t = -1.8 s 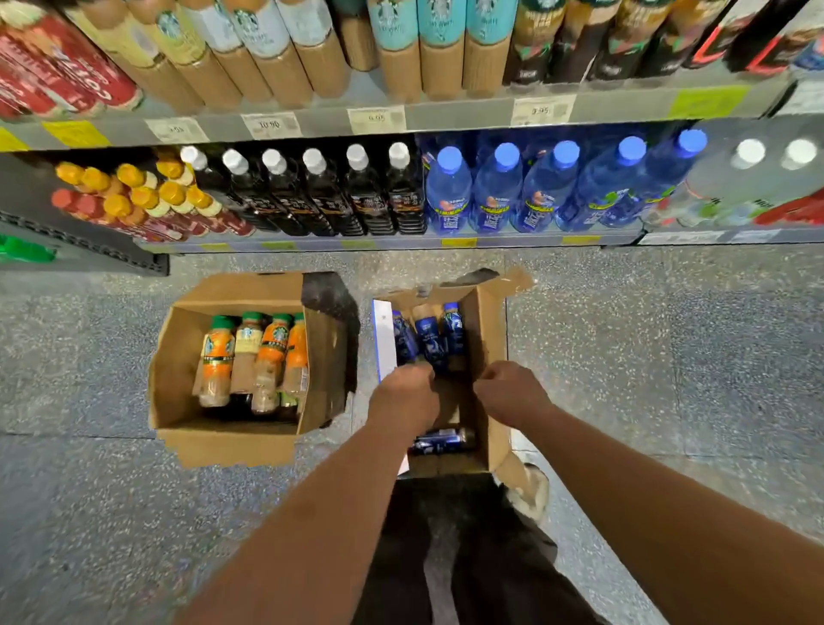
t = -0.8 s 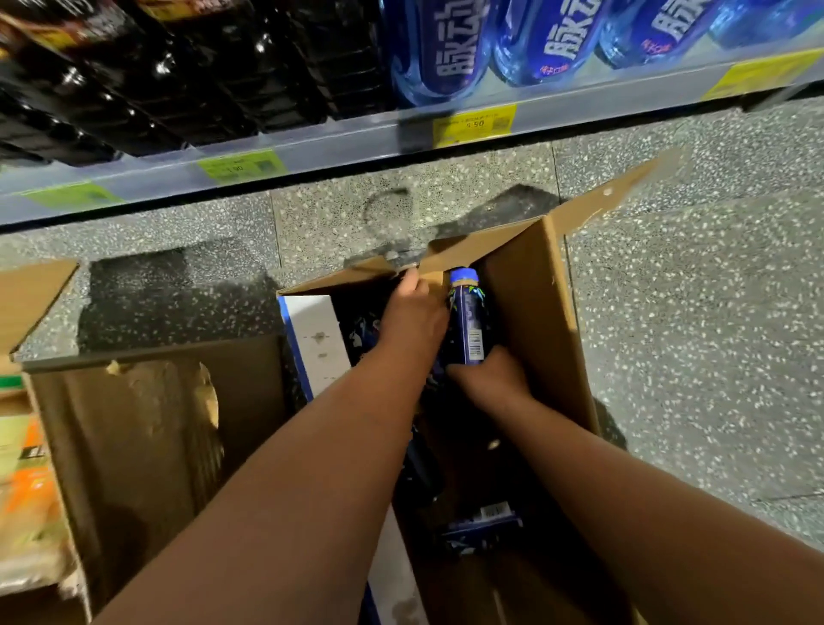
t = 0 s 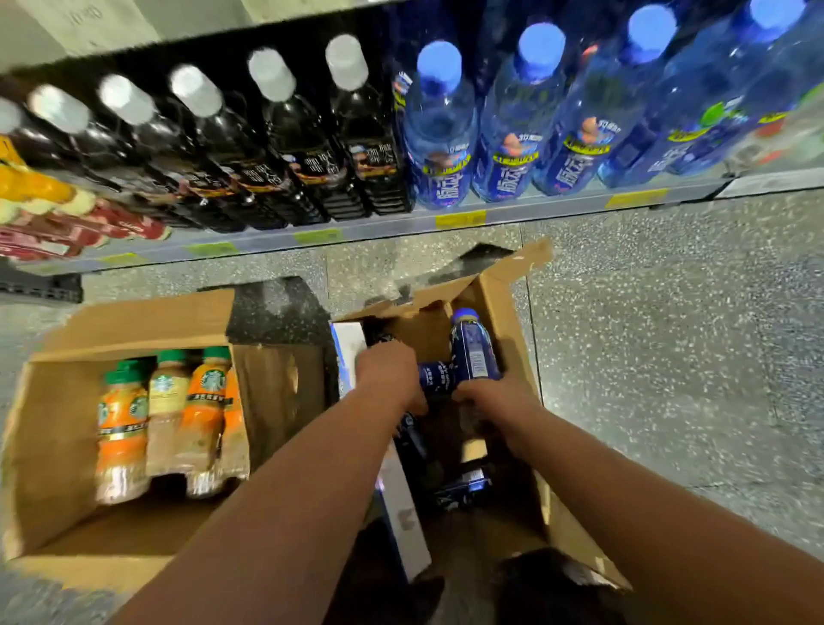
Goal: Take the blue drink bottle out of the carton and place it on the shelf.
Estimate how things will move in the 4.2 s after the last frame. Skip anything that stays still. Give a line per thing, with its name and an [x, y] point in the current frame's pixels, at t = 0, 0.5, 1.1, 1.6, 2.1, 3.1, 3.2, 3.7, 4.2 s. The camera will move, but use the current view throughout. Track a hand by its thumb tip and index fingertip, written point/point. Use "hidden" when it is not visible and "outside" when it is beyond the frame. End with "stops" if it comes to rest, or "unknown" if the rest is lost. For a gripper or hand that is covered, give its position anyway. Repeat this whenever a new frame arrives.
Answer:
blue Luckin coffee bottle: [427, 379] [415, 413] hidden hidden hidden hidden hidden hidden hidden
blue Luckin coffee bottle: [474, 361] [530, 362] hidden hidden hidden hidden hidden hidden hidden
left hand: [423, 405]/[405, 375] [455, 499]/[430, 535] unknown
right hand: [447, 397]/[459, 384] [495, 416]/[505, 437] unknown

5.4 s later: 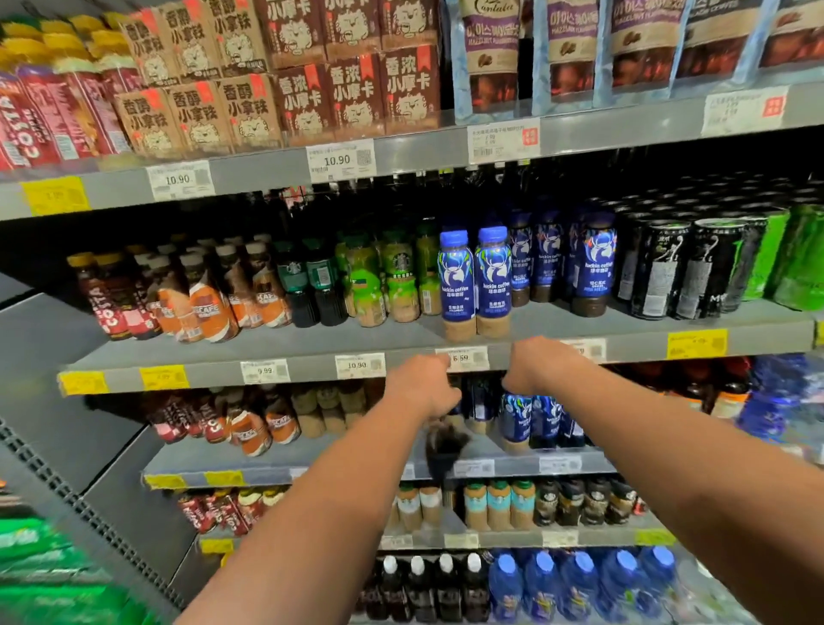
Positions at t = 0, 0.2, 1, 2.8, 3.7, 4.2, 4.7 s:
blue Luckin coffee bottle: hidden hidden outside outside outside outside [443, 615]
blue Luckin coffee bottle: outside outside outside outside outside outside [482, 600]
left hand: [452, 387]/[445, 366] [467, 425]/[455, 407] outside outside outside outside [462, 607]/[456, 585]
right hand: [511, 377]/[517, 364] [525, 425]/[532, 418] outside outside outside outside outside/[472, 603]

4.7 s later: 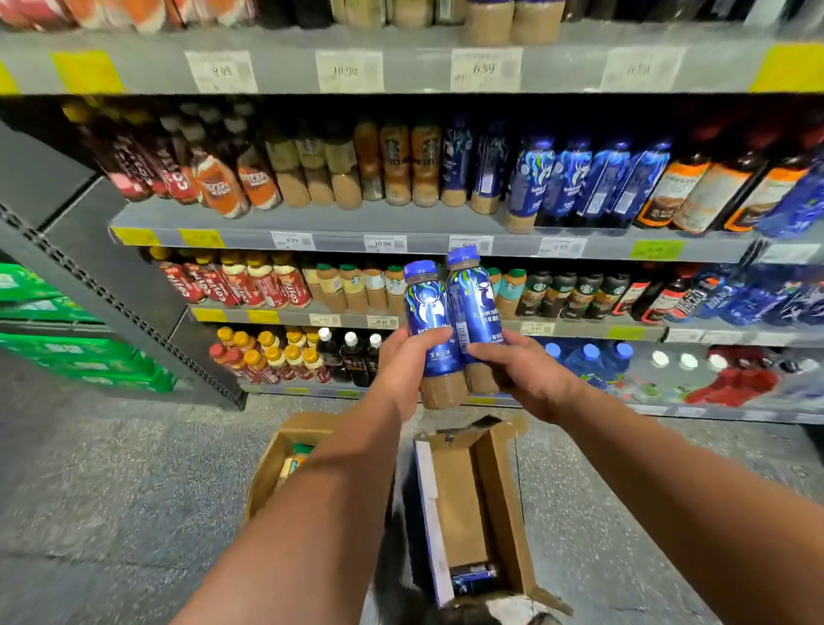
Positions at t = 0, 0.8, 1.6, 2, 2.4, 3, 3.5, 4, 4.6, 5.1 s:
blue Luckin coffee bottle: [433, 332] [546, 74] outside outside outside outside stops
blue Luckin coffee bottle: [475, 318] [633, 54] outside outside outside outside outside stops
left hand: [450, 336]/[445, 324] [586, 87]/[556, 61] outside outside outside outside [567, 75]/[547, 76] [519, 308]/[504, 302] [502, 508]/[490, 496] [487, 511]/[481, 507]
right hand: [461, 350]/[460, 338] [570, 137]/[586, 112] outside outside outside [623, 6]/outside [647, 76]/[654, 66] [573, 313]/[572, 305] [558, 515]/[562, 500] [525, 509]/[527, 499]

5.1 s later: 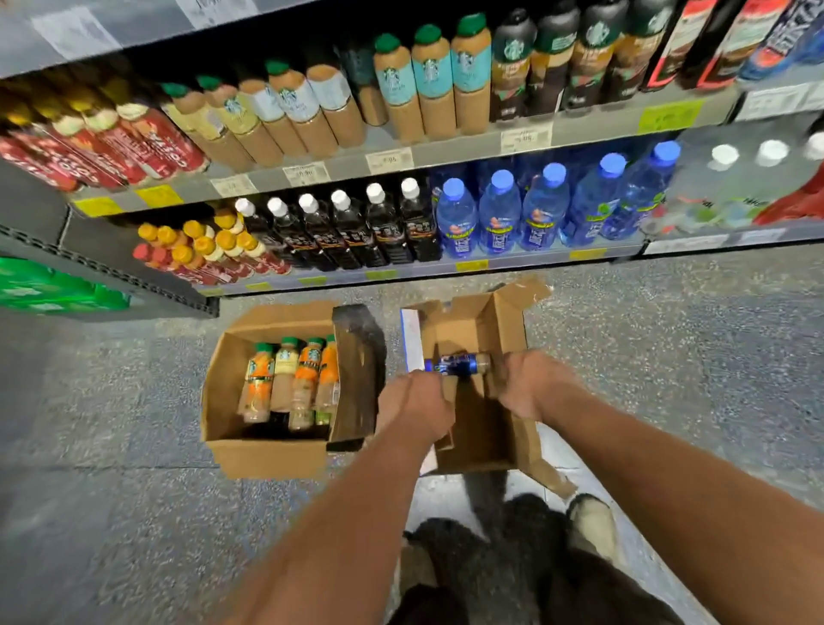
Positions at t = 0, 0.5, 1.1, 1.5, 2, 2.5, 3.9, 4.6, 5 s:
blue Luckin coffee bottle: [458, 366] [458, 366] [453, 369] [458, 350] [382, 227] hidden hidden hidden hidden
left hand: [443, 394]/[440, 389] [445, 373]/[444, 365] [452, 381]/[443, 368] [456, 361]/[446, 357] [398, 226]/[377, 234] unknown
right hand: [498, 385]/[505, 372] [468, 366]/[468, 358] [473, 373]/[473, 356] [466, 368]/[476, 365] [422, 295]/[420, 280] unknown

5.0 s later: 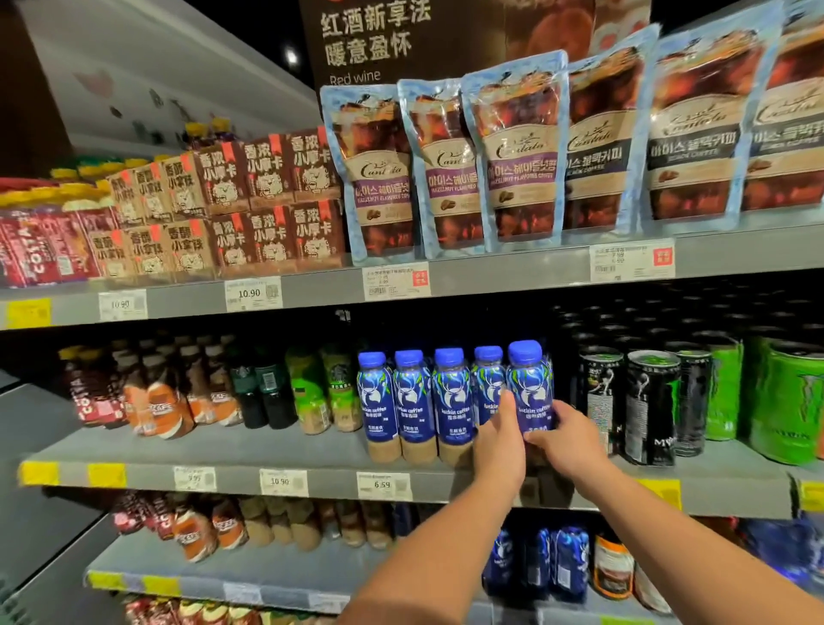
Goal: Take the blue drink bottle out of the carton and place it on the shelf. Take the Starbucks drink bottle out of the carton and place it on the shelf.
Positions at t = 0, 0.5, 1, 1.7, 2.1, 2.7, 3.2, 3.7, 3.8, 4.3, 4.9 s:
left hand: [509, 388]/[531, 407] [488, 418]/[490, 438] [339, 554]/[341, 552] outside outside outside outside outside outside outside outside
right hand: [526, 437]/[531, 416] [518, 437]/[529, 436] [397, 563]/[419, 543] outside outside outside outside outside outside outside outside

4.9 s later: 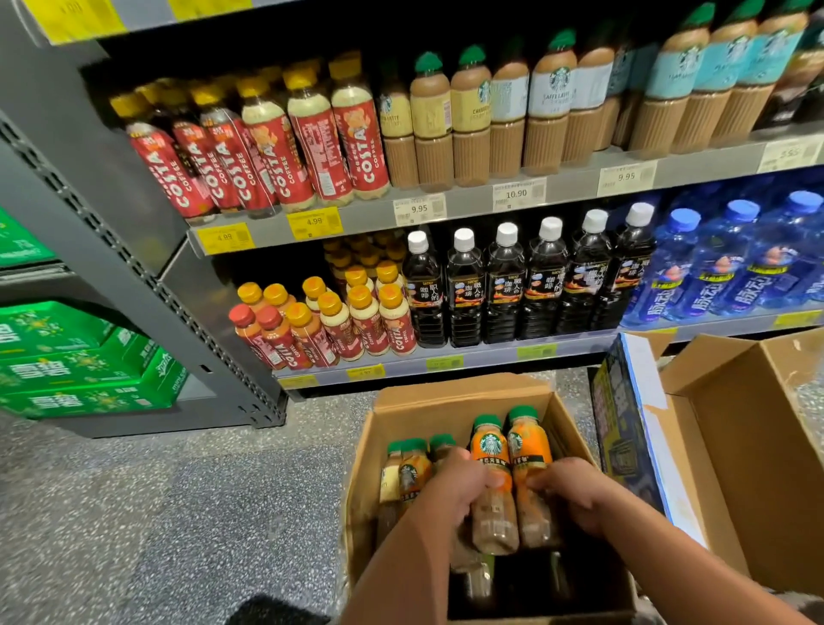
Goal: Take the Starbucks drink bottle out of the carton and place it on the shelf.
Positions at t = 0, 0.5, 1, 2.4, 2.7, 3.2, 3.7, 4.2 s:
orange Starbucks bottle: [492, 482] [501, 179] hidden hidden outside outside outside outside
orange Starbucks bottle: [532, 474] [614, 130] hidden outside outside outside outside outside
left hand: [508, 482]/[475, 458] [529, 214]/[487, 164] unknown
right hand: [523, 491]/[530, 490] [580, 198]/[553, 184] unknown

